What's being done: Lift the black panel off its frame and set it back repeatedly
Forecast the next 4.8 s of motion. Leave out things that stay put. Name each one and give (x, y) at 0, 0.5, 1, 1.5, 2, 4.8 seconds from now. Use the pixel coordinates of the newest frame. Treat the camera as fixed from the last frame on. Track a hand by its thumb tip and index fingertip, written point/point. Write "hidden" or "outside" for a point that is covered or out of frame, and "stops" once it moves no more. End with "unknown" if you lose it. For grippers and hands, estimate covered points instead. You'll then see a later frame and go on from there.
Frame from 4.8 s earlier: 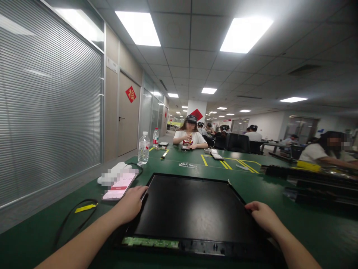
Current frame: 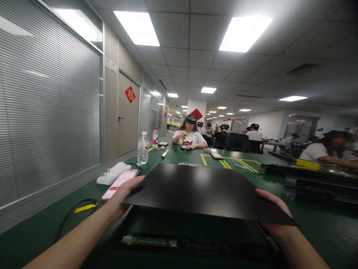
thin black panel: (199, 187) (234, 186) (268, 185) (277, 193) (270, 192) hidden
left hand: (146, 178)/(150, 176) (141, 175)/(146, 174) (153, 201)/(157, 197) (153, 207)/(158, 203) (153, 209)/(157, 205) (133, 168)/(147, 171)

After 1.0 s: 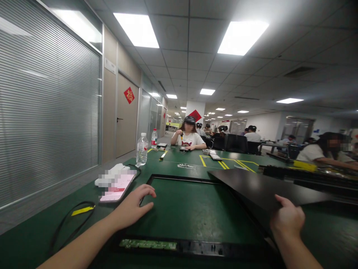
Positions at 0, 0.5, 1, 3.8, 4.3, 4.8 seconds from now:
thin black panel: (266, 187) (274, 195) (268, 193) hidden (196, 183) (182, 191)
left hand: (152, 203)/(156, 199) (152, 210)/(156, 206) (152, 211)/(156, 207) (132, 170)/(146, 173) (134, 176)/(141, 169) (130, 176)/(135, 170)
right hand: (277, 196)/(287, 202) (278, 200)/(287, 203) (269, 203)/(277, 203) unknown

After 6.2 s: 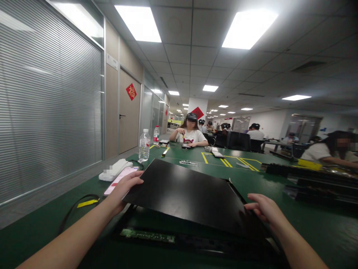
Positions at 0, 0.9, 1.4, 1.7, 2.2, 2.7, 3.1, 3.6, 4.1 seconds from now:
left hand: (144, 180)/(148, 172) (147, 182)/(149, 175) (148, 184)/(151, 177) (148, 185)/(151, 177) (149, 187)/(154, 179) (149, 188)/(153, 180) (148, 188)/(152, 180) (150, 184)/(152, 178) (151, 185)/(153, 179)

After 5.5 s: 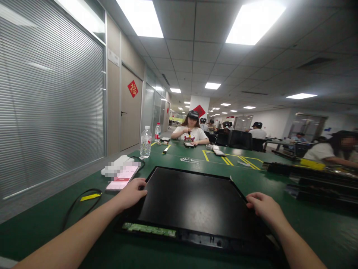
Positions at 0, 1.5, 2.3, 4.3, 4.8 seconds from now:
thin black panel: (193, 198) (193, 198) (193, 198) (191, 189) (192, 188)
left hand: (147, 191)/(150, 189) (142, 190)/(150, 181) (141, 194)/(149, 181) (149, 176)/(147, 171) (148, 174)/(149, 173)

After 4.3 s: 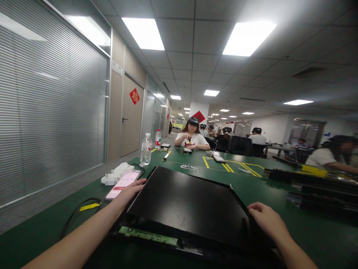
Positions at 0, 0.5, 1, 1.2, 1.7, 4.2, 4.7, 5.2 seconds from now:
thin black panel: (191, 198) (192, 197) (191, 201) (191, 202) (191, 200) hidden hidden (274, 195)
left hand: (149, 185)/(147, 179) (149, 183)/(149, 182) (149, 188)/(151, 185) (149, 186)/(152, 187) (152, 189)/(152, 187) (151, 181)/(153, 180) (154, 201)/(156, 192) (153, 205)/(157, 198)

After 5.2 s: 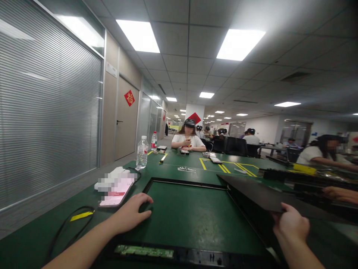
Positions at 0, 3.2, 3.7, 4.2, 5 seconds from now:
thin black panel: (270, 195) (248, 182) (227, 186) (201, 191) (185, 198)
left hand: (150, 211)/(154, 203) (149, 200)/(152, 193) (148, 187)/(148, 182) (146, 189)/(150, 182) (139, 182)/(139, 178)
right hand: (280, 202)/(288, 205) (264, 200)/(266, 193) unknown

